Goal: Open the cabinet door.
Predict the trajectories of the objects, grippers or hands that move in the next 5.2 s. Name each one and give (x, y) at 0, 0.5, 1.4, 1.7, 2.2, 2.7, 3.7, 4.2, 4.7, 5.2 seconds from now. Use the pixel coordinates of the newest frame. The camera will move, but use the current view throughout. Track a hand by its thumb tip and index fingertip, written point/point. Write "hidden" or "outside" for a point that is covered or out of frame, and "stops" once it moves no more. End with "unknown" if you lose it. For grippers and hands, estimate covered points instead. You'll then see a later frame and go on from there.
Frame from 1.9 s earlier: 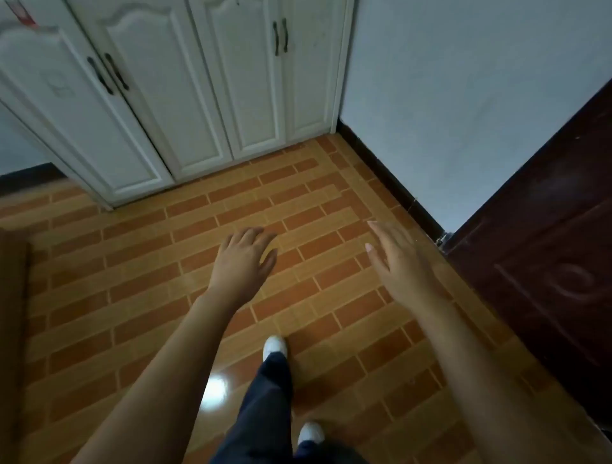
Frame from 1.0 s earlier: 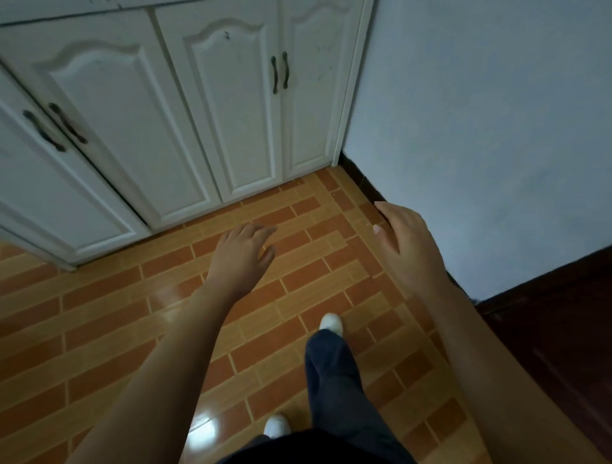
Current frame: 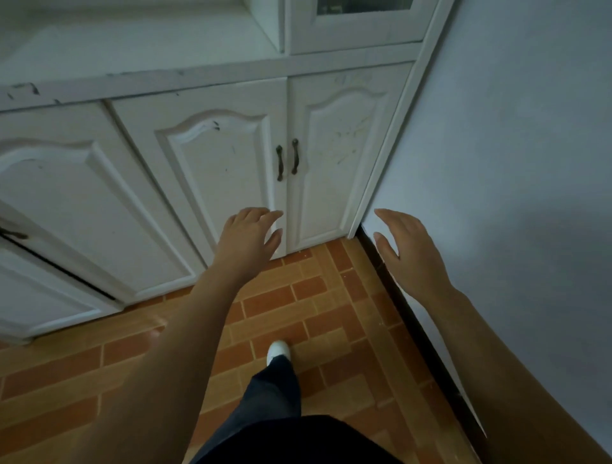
white cabinet door with glass pane: (361, 14) (361, 14) (361, 14) (361, 14) (361, 14) outside outside outside outside outside
left hand: (278, 228)/(279, 210) (259, 151)/(259, 135) outside outside (263, 57)/(246, 36) (265, 65)/(247, 53) (265, 66)/(248, 54) (265, 66)/(248, 55) (264, 63)/(249, 53) (308, 66)/(304, 47)
right hand: (376, 235)/(376, 211) (325, 141)/(324, 123) outside outside outside outside outside outside outside outside

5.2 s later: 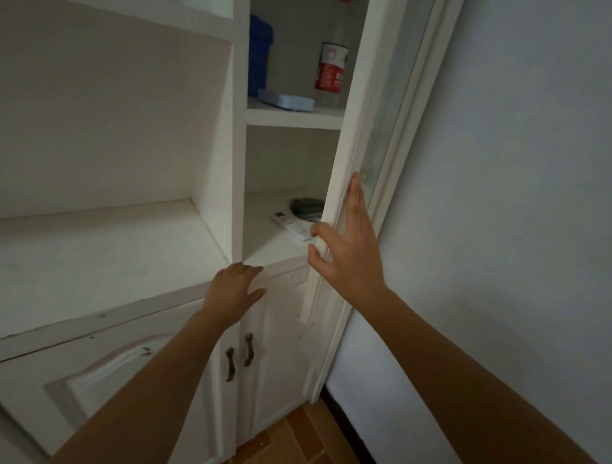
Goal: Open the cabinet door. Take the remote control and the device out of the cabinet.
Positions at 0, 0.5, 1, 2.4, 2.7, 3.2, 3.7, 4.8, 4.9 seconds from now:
white cabinet door with glass pane: (382, 129) (441, 153) (492, 165) (519, 146) (496, 155) stops
left hand: (266, 288)/(260, 265) (358, 306)/(362, 256) (425, 309)/(428, 258) (422, 287)/(425, 255) (339, 268)/(338, 241) (267, 269)/(266, 253) (291, 248)/(289, 235) (274, 247)/(267, 250) (275, 247)/(268, 251)
right hand: (310, 241)/(315, 234) (391, 269)/(405, 220) (482, 278)/(513, 229) (508, 261)/(509, 226) (417, 252)/(412, 222) (359, 271)/(356, 249) (345, 248)/(340, 233) (288, 231)/(290, 215) (289, 231)/(291, 214)

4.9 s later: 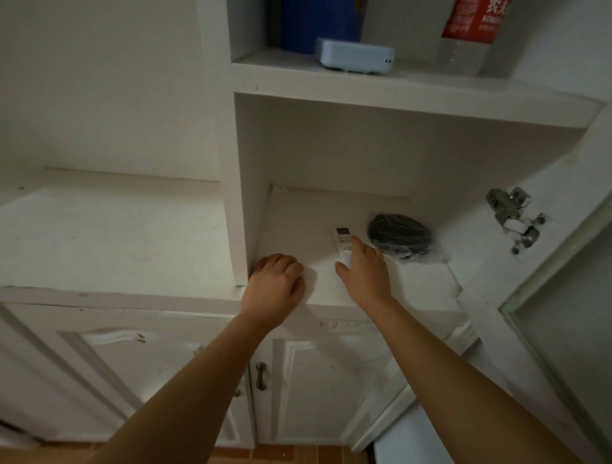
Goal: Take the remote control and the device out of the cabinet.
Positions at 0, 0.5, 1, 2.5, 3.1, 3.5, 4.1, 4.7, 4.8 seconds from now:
white remote control: (345, 247) (350, 246) (383, 240) (506, 90) (502, 91) (491, 154) (369, 276) (94, 423) outside
light blue power bank: (355, 55) (355, 55) (355, 55) hidden (376, 25) (369, 63) (277, 259) outside outside
left hand: (301, 279)/(297, 279) (300, 280)/(296, 277) (303, 283)/(297, 277) (395, 68)/(354, 40) (404, 45)/outside (397, 146)/(373, 25) (299, 315)/(273, 247) outside outside
right hand: (338, 261)/(353, 237) (352, 263)/(361, 234) (380, 262)/(395, 231) (486, 137)/(531, 66) (482, 137)/(528, 68) (458, 203)/(558, 121) (354, 315)/(389, 272) outside/(125, 393) outside/(8, 457)

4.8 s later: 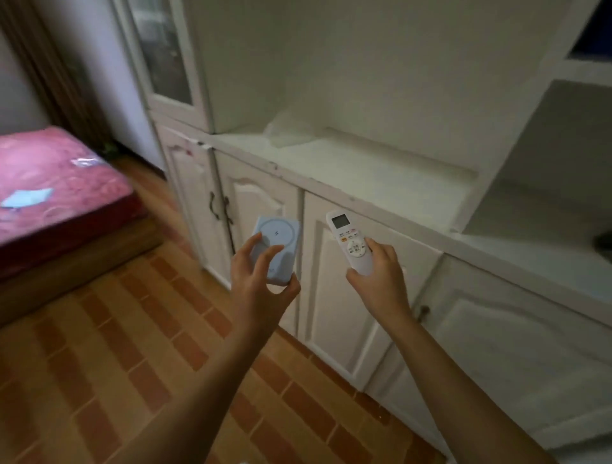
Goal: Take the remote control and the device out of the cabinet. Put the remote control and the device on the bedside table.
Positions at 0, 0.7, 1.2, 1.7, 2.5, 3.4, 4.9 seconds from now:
white remote control: (350, 242) outside outside outside outside outside outside
light blue power bank: (275, 249) outside outside outside outside outside outside
left hand: (295, 278)/(280, 245) outside outside outside outside outside outside
right hand: (349, 268)/(360, 238) outside/(0, 269) outside outside outside outside outside

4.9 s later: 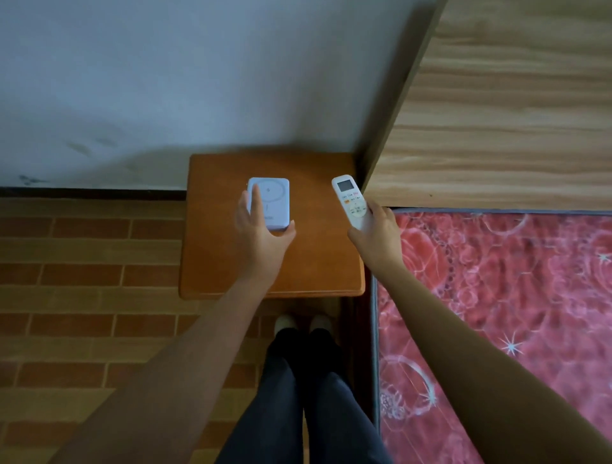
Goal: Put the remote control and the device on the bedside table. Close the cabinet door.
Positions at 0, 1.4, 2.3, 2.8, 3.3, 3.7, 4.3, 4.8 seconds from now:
white remote control: (352, 202) (333, 209) (330, 213) (329, 215) (329, 215) (329, 215) hidden hidden
light blue power bank: (269, 202) (302, 208) (303, 208) (302, 209) (302, 209) (302, 209) hidden hidden
left hand: (290, 220)/(252, 184) (320, 222)/(294, 197) (308, 215)/(293, 199) (276, 199)/(266, 181) (93, 194)/(71, 157) outside unknown
right hand: (351, 227)/(366, 199) (328, 220)/(344, 206) (335, 218)/(339, 202) (328, 192)/(330, 175) (183, 119)/(158, 57) outside unknown

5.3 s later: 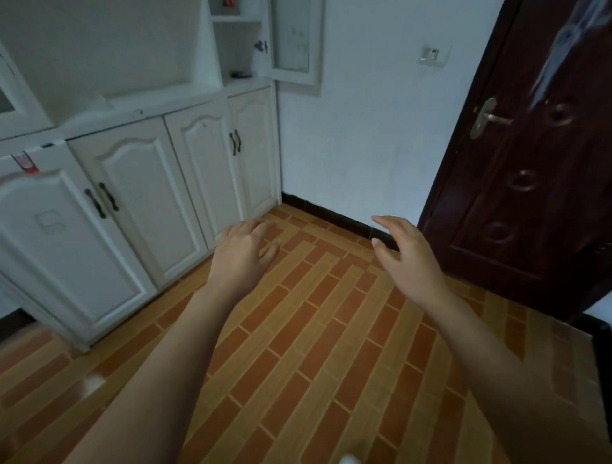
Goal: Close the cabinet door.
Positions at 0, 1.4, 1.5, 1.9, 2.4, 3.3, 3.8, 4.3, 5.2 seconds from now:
white cabinet door with glass pane: (292, 36) (292, 36) (292, 36) (292, 36) (292, 36) (292, 36) (293, 23) (289, 25) (275, 25)
left hand: (279, 240)/(274, 225) (278, 98)/(275, 93) (278, 96)/(275, 91) (280, 81)/(277, 76) (274, 65)/(272, 60) (295, 71)/(294, 55) (296, 76)/(296, 58) (288, 78)/(288, 63) (274, 74)/(270, 71)
right hand: (373, 238)/(371, 214) (318, 92)/(317, 85) (316, 89)/(315, 82) (313, 76)/(311, 69) (304, 63)/(304, 57) (318, 57)/(324, 45) (316, 54)/(318, 45) (312, 57)/(310, 47) (287, 53)/(281, 47)

